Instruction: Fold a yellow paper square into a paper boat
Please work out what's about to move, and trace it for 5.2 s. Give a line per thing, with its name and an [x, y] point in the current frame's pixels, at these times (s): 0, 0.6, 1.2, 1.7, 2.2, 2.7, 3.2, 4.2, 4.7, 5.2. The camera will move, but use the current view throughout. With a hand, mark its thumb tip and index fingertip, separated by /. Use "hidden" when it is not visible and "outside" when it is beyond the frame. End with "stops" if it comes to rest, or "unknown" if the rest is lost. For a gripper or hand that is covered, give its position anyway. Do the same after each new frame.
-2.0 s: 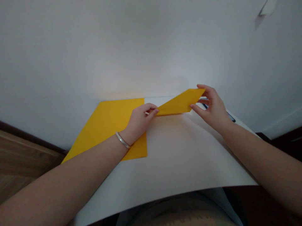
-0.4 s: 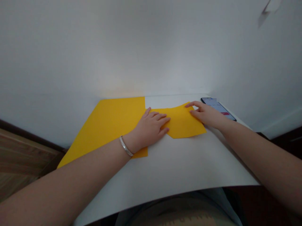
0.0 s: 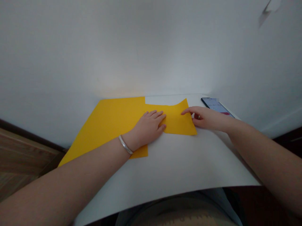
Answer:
left hand: [165, 125]/[166, 116] [169, 131]/[170, 119] [170, 134]/[171, 119] [169, 134]/[170, 117] [170, 134]/[171, 118] [172, 133]/[174, 119] [172, 132]/[175, 120] [177, 133]/[175, 118] [173, 128]/[175, 117] [176, 133]/[173, 116]
right hand: [191, 121]/[181, 115] [187, 133]/[184, 134] [183, 122]/[182, 123] [181, 118]/[186, 120] [180, 117]/[184, 118] stops

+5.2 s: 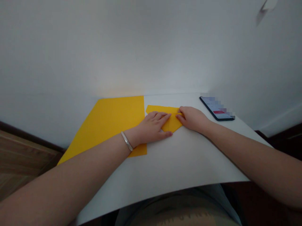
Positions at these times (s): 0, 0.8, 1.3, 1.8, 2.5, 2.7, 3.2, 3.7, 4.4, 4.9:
folded yellow paper: [172, 119] [172, 119] [173, 119] [173, 115] [174, 119] [173, 119] [173, 121] [173, 121] [171, 121] [169, 111]
left hand: [172, 133]/[170, 115] [171, 133]/[169, 116] [172, 134]/[172, 117] [173, 133]/[172, 117] [172, 135]/[173, 118] [172, 135]/[173, 118] [170, 137]/[172, 118] [169, 137]/[171, 119] [166, 136]/[171, 118] [169, 126]/[166, 123]
right hand: [177, 116]/[179, 116] [177, 116]/[180, 116] [177, 116]/[178, 114] [176, 132]/[172, 134] [179, 131]/[177, 134] [182, 128]/[181, 131] [191, 120]/[191, 122] [195, 117]/[195, 120] [178, 128]/[176, 129] [175, 123]/[176, 123]

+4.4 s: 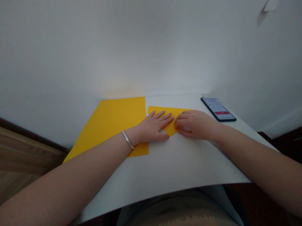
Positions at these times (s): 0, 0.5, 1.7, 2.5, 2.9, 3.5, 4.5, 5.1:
folded yellow paper: [173, 122] [172, 112] [169, 110] [168, 110] [170, 110] [171, 110] [173, 109] [172, 113]
left hand: [168, 136]/[173, 118] [172, 127]/[168, 124] [160, 119]/[160, 120] [158, 118]/[158, 119] [162, 117]/[163, 118] [163, 118]/[162, 119] [154, 119]/[154, 119] [159, 118]/[156, 120]
right hand: [180, 129]/[178, 129] [177, 123]/[178, 124] [187, 114]/[184, 115] [187, 112]/[185, 108] [180, 115]/[180, 117] [177, 118]/[176, 121] [185, 113]/[184, 115] [183, 119]/[182, 121]

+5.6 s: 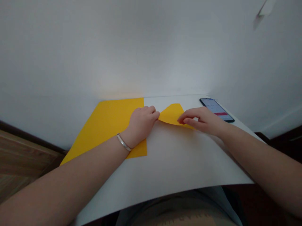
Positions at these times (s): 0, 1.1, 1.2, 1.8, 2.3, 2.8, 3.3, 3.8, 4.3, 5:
folded yellow paper: [173, 116] [174, 122] [173, 121] [170, 121] [170, 122] [170, 122] [170, 121] [170, 124] [169, 125] [164, 124]
left hand: [155, 118]/[155, 119] [162, 127]/[173, 123] [159, 127]/[172, 126] [148, 123]/[166, 125] [163, 138]/[168, 130] [164, 136]/[169, 127] [166, 130]/[168, 127] [160, 127]/[156, 128] stops
right hand: [182, 121]/[179, 124] [184, 125]/[181, 121] [183, 127]/[179, 120] [180, 132]/[175, 127] [178, 132]/[174, 128] [177, 132]/[173, 127] [178, 126]/[174, 127] [186, 123]/[186, 124] [192, 123]/[191, 124] [172, 127]/[170, 126]

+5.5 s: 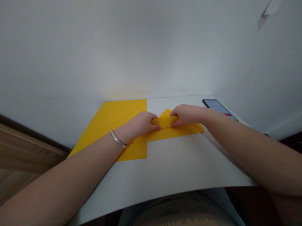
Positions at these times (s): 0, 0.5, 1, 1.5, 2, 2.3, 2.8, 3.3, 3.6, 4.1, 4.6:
folded yellow paper: [168, 125] [167, 125] [168, 125] [168, 126] [168, 125] [169, 124] [170, 123] [170, 123] [171, 123] [170, 124] [169, 118]
left hand: [160, 127]/[155, 127] [157, 126]/[153, 125] [153, 127]/[152, 121] [149, 129]/[153, 119] [166, 124]/[165, 116] [166, 124]/[163, 119] [165, 124]/[162, 118] [165, 124]/[161, 118] [165, 124]/[162, 118] [165, 125]/[162, 118] [166, 120]/[165, 113]
right hand: [173, 125]/[173, 124] [173, 125]/[171, 124] [173, 125]/[171, 124] [174, 127]/[172, 123] [172, 127]/[172, 123] [175, 126]/[176, 123] [188, 124]/[189, 122] [192, 123]/[198, 123] [193, 123]/[201, 123] [195, 116]/[194, 116] [176, 125]/[167, 123]

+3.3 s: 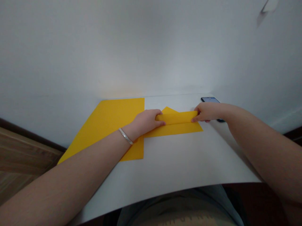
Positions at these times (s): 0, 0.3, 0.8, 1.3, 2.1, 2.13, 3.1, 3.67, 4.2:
left hand: [165, 123]/[161, 117] [165, 123]/[162, 117] [165, 124]/[162, 117] [166, 119]/[164, 112] [161, 120]/[161, 109] [161, 120]/[161, 109] [150, 124]/[154, 112] [153, 123]/[156, 111] [148, 124]/[156, 112]
right hand: [193, 121]/[199, 122] [193, 122]/[202, 122] [196, 114]/[195, 115] [177, 124]/[167, 122] [183, 121]/[175, 123] [183, 121]/[176, 123] [202, 119]/[199, 120] [181, 123]/[175, 121] [193, 114]/[194, 116]

